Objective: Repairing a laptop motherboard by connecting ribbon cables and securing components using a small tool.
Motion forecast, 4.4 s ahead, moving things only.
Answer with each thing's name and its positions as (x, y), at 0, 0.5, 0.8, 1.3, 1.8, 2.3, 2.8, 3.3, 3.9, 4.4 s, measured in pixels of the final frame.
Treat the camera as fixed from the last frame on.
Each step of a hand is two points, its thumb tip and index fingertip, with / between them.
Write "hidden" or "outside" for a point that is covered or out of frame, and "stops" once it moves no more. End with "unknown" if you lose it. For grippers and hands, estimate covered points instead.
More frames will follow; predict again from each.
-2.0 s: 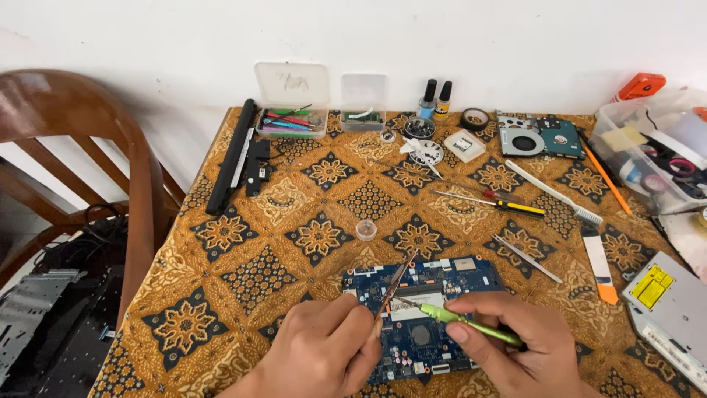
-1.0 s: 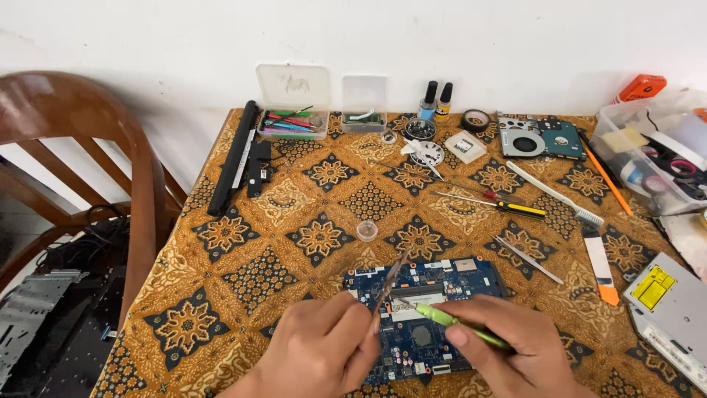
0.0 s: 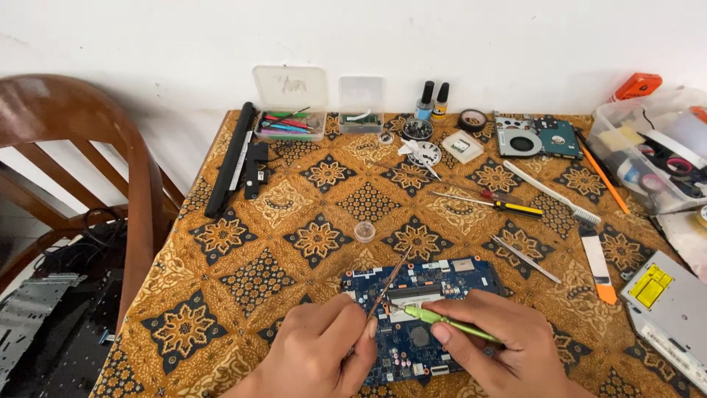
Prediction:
green precision screwdriver: (444, 322) (446, 324) (442, 325) (442, 330) (548, 265) (545, 276) (541, 289) stops
copper heatsink with heat pipe: (373, 310) (379, 310) (375, 307) (373, 307) (362, 275) (390, 324) (394, 332) (393, 331) (389, 338) (390, 339)
left hand: (371, 323)/(351, 341) (377, 327)/(354, 346) (373, 324)/(355, 339) (372, 323)/(350, 342) (356, 278)/(339, 313) (393, 335)/(374, 368) (398, 346)/(378, 378) (389, 370)/(374, 342) (380, 362)/(371, 358) (380, 364)/(375, 349)
right hand: (438, 330)/(426, 305) (440, 327)/(429, 309) (440, 334)/(426, 310) (446, 339)/(431, 320) (552, 275)/(542, 258) (500, 311)/(492, 283) (431, 348)/(420, 311) (429, 340)/(416, 311) (426, 347)/(411, 315) (425, 346)/(407, 312)

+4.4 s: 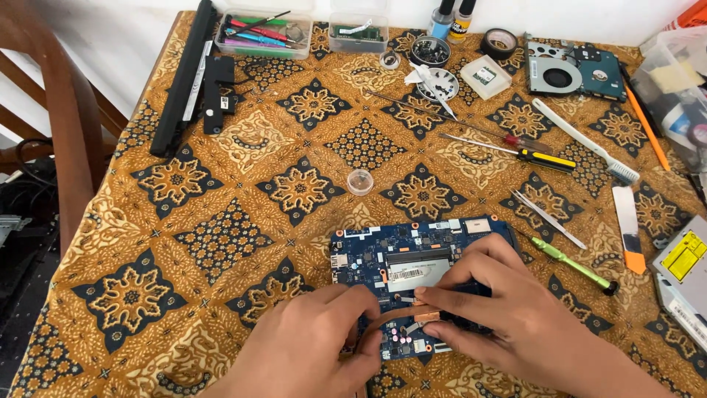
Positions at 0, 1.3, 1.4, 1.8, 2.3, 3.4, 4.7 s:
copper heatsink with heat pipe: (387, 317) (399, 309) stops
left hand: (373, 344)/(367, 325) (393, 314)/(400, 325) (391, 313)/(398, 322) (394, 315)/(401, 329) (394, 315)/(402, 326) (395, 310)/(399, 330) (395, 307)/(394, 329)
right hand: (431, 330)/(411, 290) (456, 340)/(448, 280) (467, 331)/(454, 279) (469, 327)/(447, 285) (462, 328)/(442, 285) (462, 330)/(443, 286) (471, 306)/(449, 291)

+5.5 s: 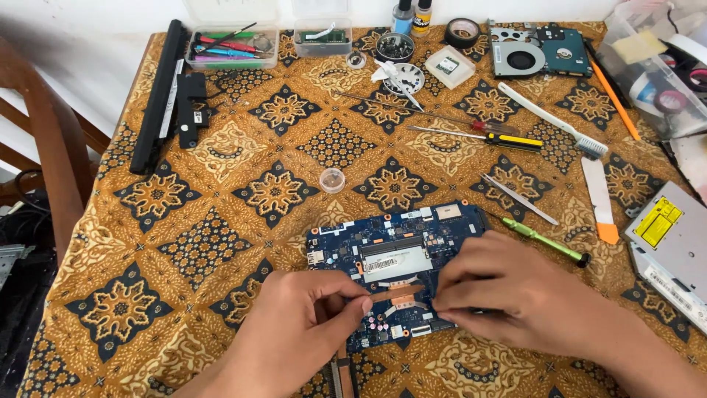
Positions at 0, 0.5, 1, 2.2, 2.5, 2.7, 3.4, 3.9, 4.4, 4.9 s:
green precision screwdriver: (541, 239) (541, 239) (541, 239) (541, 239) (541, 239) (541, 239) (542, 240) (538, 229) (489, 240) (471, 251)
left hand: (367, 302)/(368, 320) (365, 302)/(370, 319) (366, 302)/(368, 318) (368, 307)/(368, 323) (369, 308)/(367, 325) (370, 309)/(365, 328) (371, 309)/(359, 329) (369, 309)/(358, 331) stops
right hand: (445, 321)/(435, 312) (439, 329)/(430, 315) (440, 331)/(433, 320) (439, 326)/(437, 319) (442, 300)/(418, 275) (442, 301)/(419, 279) (527, 256)/(519, 221) (533, 243)/(527, 222) (484, 258)/(528, 184) (473, 261)/(522, 224)

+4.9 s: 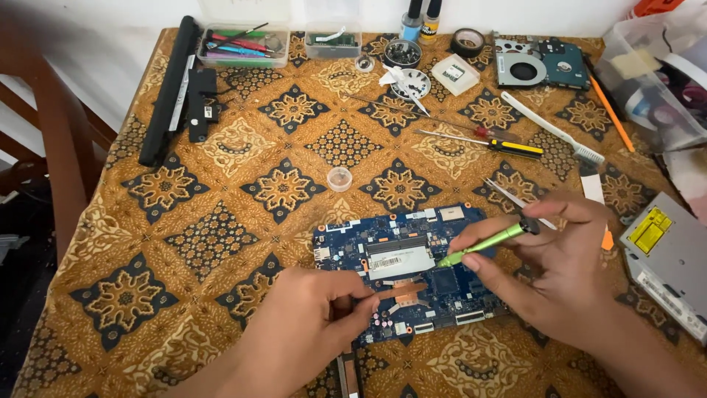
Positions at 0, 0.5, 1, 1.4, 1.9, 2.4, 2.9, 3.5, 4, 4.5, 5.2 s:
green precision screwdriver: (478, 247) (473, 248) (463, 253) (455, 261) (455, 261) (455, 262) (454, 264) (448, 264) (443, 257) (447, 257) (451, 266)
left hand: (374, 304)/(358, 325) (373, 305)/(367, 317) (373, 303)/(365, 317) (373, 305)/(365, 319) (370, 306)/(360, 309) (371, 307)/(360, 312) (371, 307)/(358, 307) (387, 318)/(405, 295) (379, 311)/(409, 291) (377, 316)/(413, 288) (384, 306)/(410, 302)
right hand: (478, 258)/(526, 222) (464, 264)/(501, 205) (461, 274)/(483, 215) (454, 289)/(476, 221) (460, 285)/(473, 227) (458, 285)/(465, 220) (459, 287)/(468, 224) (456, 282)/(434, 244) (457, 273)/(450, 217) (438, 276)/(461, 229) (439, 269)/(449, 272)

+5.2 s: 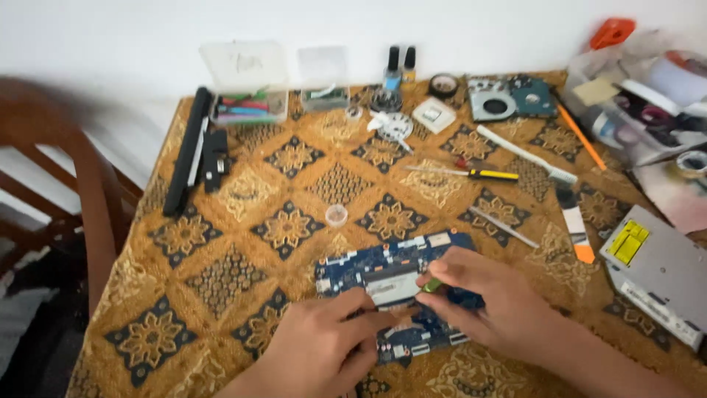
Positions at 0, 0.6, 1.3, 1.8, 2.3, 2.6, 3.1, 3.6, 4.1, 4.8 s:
left hand: (379, 327)/(402, 322) (372, 330)/(405, 317) (382, 330)/(408, 313) (375, 329)/(407, 319) (375, 321)/(400, 324) (382, 327)/(406, 321) (396, 333)/(402, 319) (393, 329)/(404, 313) (380, 321)/(406, 319) (374, 323)/(404, 319)
right hand: (426, 291)/(436, 293) (427, 297)/(410, 280) (423, 293)/(424, 293) (428, 299)/(426, 292) (431, 288)/(407, 295) (433, 258)/(418, 291) (427, 278)/(410, 290) (427, 297)/(411, 299) (421, 296)/(410, 244) (425, 285)/(423, 290)

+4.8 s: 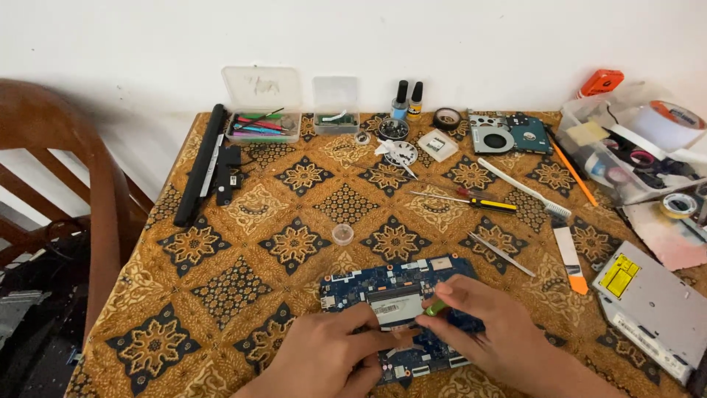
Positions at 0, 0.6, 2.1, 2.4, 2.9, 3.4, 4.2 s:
green precision screwdriver: (435, 308) (436, 308) (442, 303) (443, 306) (442, 303) (458, 297) (447, 325)
left hand: (377, 344)/(406, 341) (370, 352)/(411, 337) (370, 355)/(409, 340) (368, 353)/(408, 336) (370, 354)/(408, 338) (371, 354)/(411, 334) (362, 357)/(374, 345)
right hand: (427, 309)/(425, 314) (444, 322)/(432, 276) (436, 321)/(433, 274) (427, 321)/(433, 315) (441, 323)/(441, 267) (455, 323)/(467, 250) (453, 352)/(452, 288)

